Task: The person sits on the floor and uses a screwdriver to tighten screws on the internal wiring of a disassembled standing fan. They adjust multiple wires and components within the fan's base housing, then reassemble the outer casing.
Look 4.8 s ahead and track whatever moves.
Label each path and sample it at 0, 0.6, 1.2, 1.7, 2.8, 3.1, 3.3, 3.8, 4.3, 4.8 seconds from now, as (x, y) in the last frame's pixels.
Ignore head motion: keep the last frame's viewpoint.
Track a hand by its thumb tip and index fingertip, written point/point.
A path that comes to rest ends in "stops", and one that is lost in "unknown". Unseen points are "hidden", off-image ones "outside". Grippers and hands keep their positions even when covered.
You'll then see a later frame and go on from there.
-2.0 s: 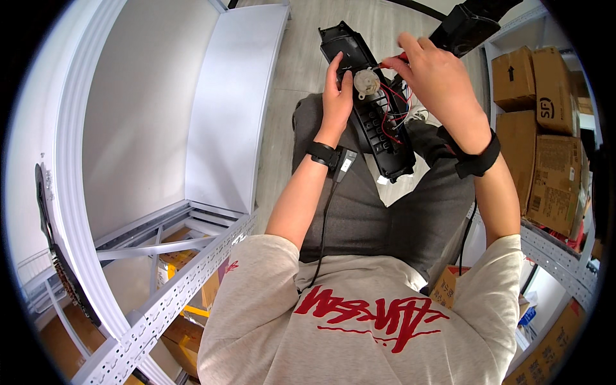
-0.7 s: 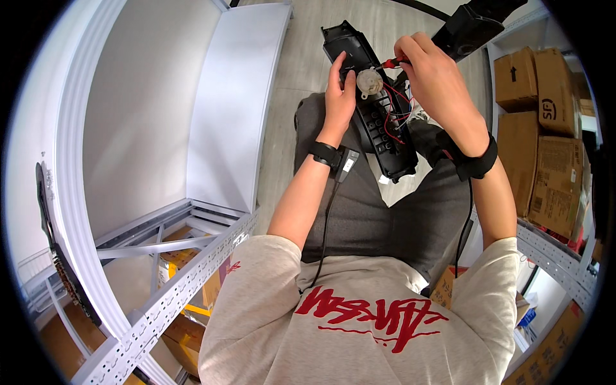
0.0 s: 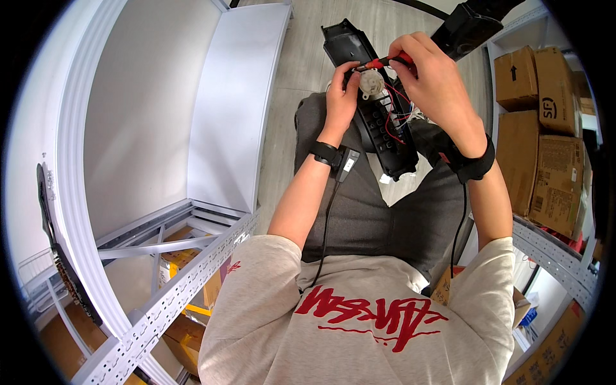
red and black screwdriver: (387, 62) (425, 84) (456, 127) (412, 122) (397, 134) (416, 124) (447, 114) (454, 120) (424, 135) (413, 144)
black plastic fan housing panel: (372, 103) (367, 104) (366, 105) (360, 102) (359, 102) (361, 103) (363, 104) (363, 106) (359, 103) (359, 103)
black push-button switch block: (386, 128) (380, 127) (380, 127) (378, 124) (378, 124) (381, 125) (401, 110) (420, 98) (393, 128) (386, 139)
round white fan timer: (372, 83) (363, 79) (361, 80) (353, 77) (351, 74) (355, 77) (354, 76) (352, 77) stops
bundle of colored wires: (400, 106) (399, 99) (397, 98) (395, 92) (396, 94) (399, 94) (409, 84) (408, 71) (399, 93) (400, 99)
left hand: (357, 74)/(357, 64) (344, 68)/(346, 63) (343, 69)/(326, 50) (339, 69)/(317, 51) (336, 69)/(315, 51) (340, 71)/(320, 51) (339, 69)/(321, 51) (336, 70)/(320, 51) (332, 70)/(315, 52) (333, 70)/(315, 52)
right hand: (397, 60)/(398, 52) (438, 87)/(441, 79) (464, 129)/(471, 118) (404, 126)/(414, 115) (392, 139)/(397, 122) (402, 131)/(408, 118) (427, 111)/(425, 109) (444, 106)/(437, 89) (410, 137)/(411, 119) (405, 154)/(404, 134)

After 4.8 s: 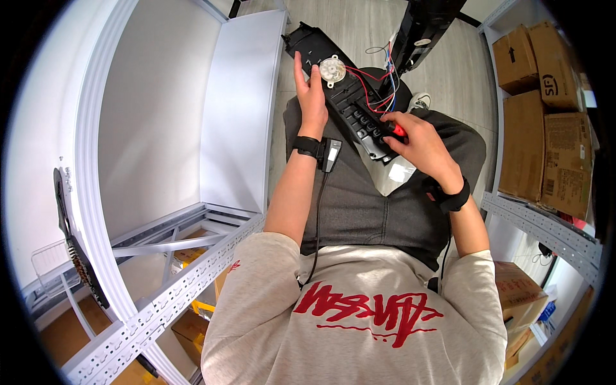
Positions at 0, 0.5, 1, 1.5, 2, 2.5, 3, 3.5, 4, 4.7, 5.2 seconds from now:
red and black screwdriver: (396, 129) (401, 124) (404, 122) (398, 128) (396, 131) (398, 128) (382, 136) (379, 137) (422, 83) (399, 69) (397, 76)
black plastic fan housing panel: (344, 95) (344, 96) (345, 96) (345, 96) (345, 97) (346, 98) (343, 98) (343, 97) (348, 97) (351, 78) (352, 82)
black push-button switch block: (369, 126) (369, 121) (368, 113) (365, 116) (363, 119) (363, 113) (358, 115) (358, 114) (367, 116) (363, 92) (368, 102)
round white fan timer: (332, 70) (332, 70) (334, 71) (334, 73) (335, 75) (335, 74) (334, 73) (335, 74) (339, 73) (338, 56) (340, 60)
left hand: (315, 66)/(299, 52) (314, 67)/(300, 53) (325, 68)/(299, 51) (332, 71)/(300, 51) (336, 72)/(304, 50) (336, 72)/(307, 52) (334, 71)/(306, 52) (335, 71)/(305, 53) (338, 71)/(309, 52) (338, 53)/(309, 39) (341, 57)/(311, 41)
right hand: (389, 139)/(387, 119) (389, 134)/(389, 114) (390, 128)/(392, 113) (387, 136)/(389, 119) (385, 139)/(388, 122) (383, 131)/(385, 115) (377, 139)/(378, 124) (379, 140)/(376, 125) (403, 76)/(406, 80) (385, 75)/(388, 75) (377, 82)/(385, 89)

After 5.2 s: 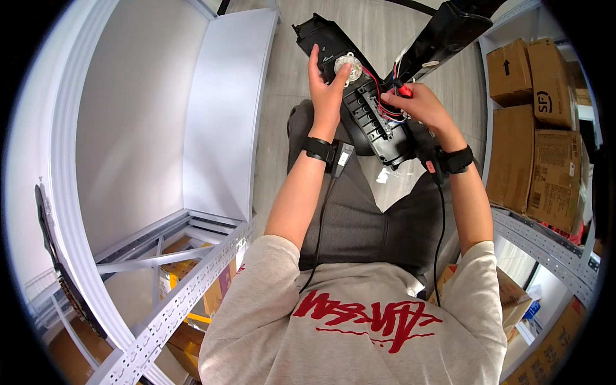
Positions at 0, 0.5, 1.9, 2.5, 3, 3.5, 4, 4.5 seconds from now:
red and black screwdriver: (404, 90) (418, 90) (400, 90) (386, 95) (421, 95) (424, 98) (457, 111) (391, 63)
bundle of colored wires: (390, 102) (394, 101) (388, 103) (391, 86) (398, 103) stops
left hand: (351, 66)/(318, 45) (350, 69)/(318, 46) (350, 69)/(317, 47) (353, 70)/(320, 46) (356, 71)/(323, 46) (359, 71)/(326, 45) (360, 72)/(329, 45) (362, 73)/(332, 48)
right hand: (384, 96)/(390, 102) (400, 92)/(400, 90) (392, 94)/(401, 95) (387, 98)/(391, 93) (405, 94)/(411, 95) (408, 94)/(416, 99) (449, 96)/(453, 92) (385, 62)/(385, 56)

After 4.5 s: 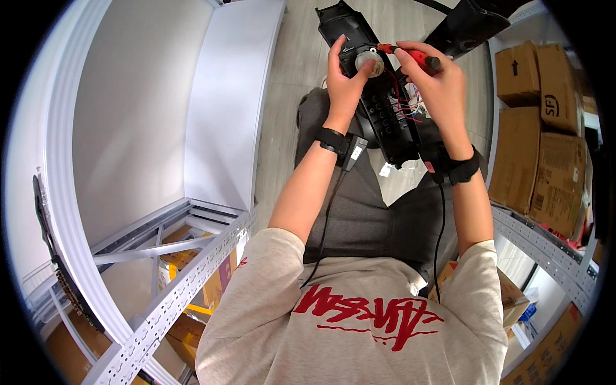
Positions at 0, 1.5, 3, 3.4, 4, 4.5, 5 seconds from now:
red and black screwdriver: (406, 55) (415, 65) (414, 66) (408, 72) (421, 74) (416, 96) (412, 95)
left hand: (374, 64)/(344, 37) (359, 57)/(361, 45) (357, 58)/(360, 56) (356, 57)/(358, 56) (357, 57)/(356, 51) (369, 62)/(356, 50) (376, 67)/(357, 49)
right hand: (401, 53)/(401, 47) (421, 64)/(416, 58) (421, 63)/(415, 59) (409, 75)/(410, 64) (423, 81)/(429, 72) (418, 98)/(424, 88) (413, 98)/(420, 87)

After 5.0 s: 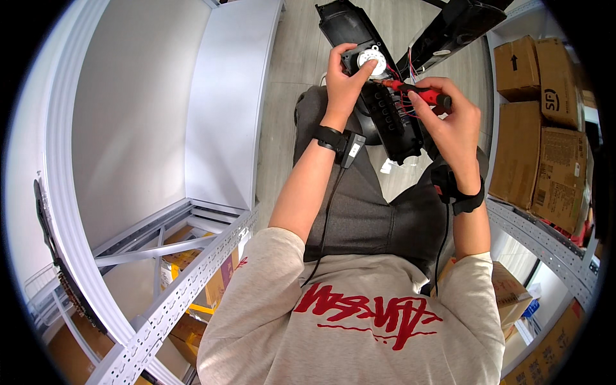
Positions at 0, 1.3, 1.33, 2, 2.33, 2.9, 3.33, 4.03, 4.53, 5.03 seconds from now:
red and black screwdriver: (412, 90) (405, 85) (404, 85) (399, 78) (392, 73) (393, 71) (393, 72) (397, 73) (395, 75) (398, 80)
right hand: (413, 94)/(420, 83) (393, 87)/(404, 71) (393, 87)/(404, 71) (401, 81)/(426, 82) (408, 75)/(425, 72) (402, 73)/(417, 71) (398, 67)/(420, 66) (406, 63)/(429, 66) (401, 77)/(426, 77) (406, 89)/(423, 80)

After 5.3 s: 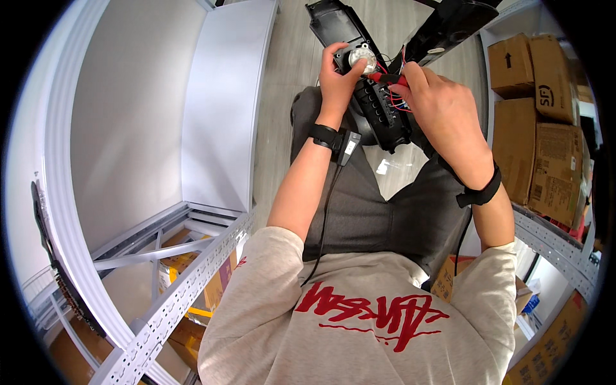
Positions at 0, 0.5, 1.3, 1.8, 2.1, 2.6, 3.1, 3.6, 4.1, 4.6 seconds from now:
red and black screwdriver: (391, 79) (391, 85) (391, 77) (396, 77) (396, 49) (390, 47) (391, 45) (390, 44) (388, 44) (399, 60)
bundle of colored wires: (398, 94) (396, 72) (398, 94) (398, 94) (401, 90) stops
right hand: (396, 87)/(416, 83) (387, 90)/(414, 92) (399, 84)/(419, 79) (405, 84)/(421, 80) (409, 57)/(419, 51) (397, 52)/(406, 46) (399, 50)/(408, 45) (401, 53)/(409, 45) (399, 54)/(408, 45) (407, 69)/(416, 57)

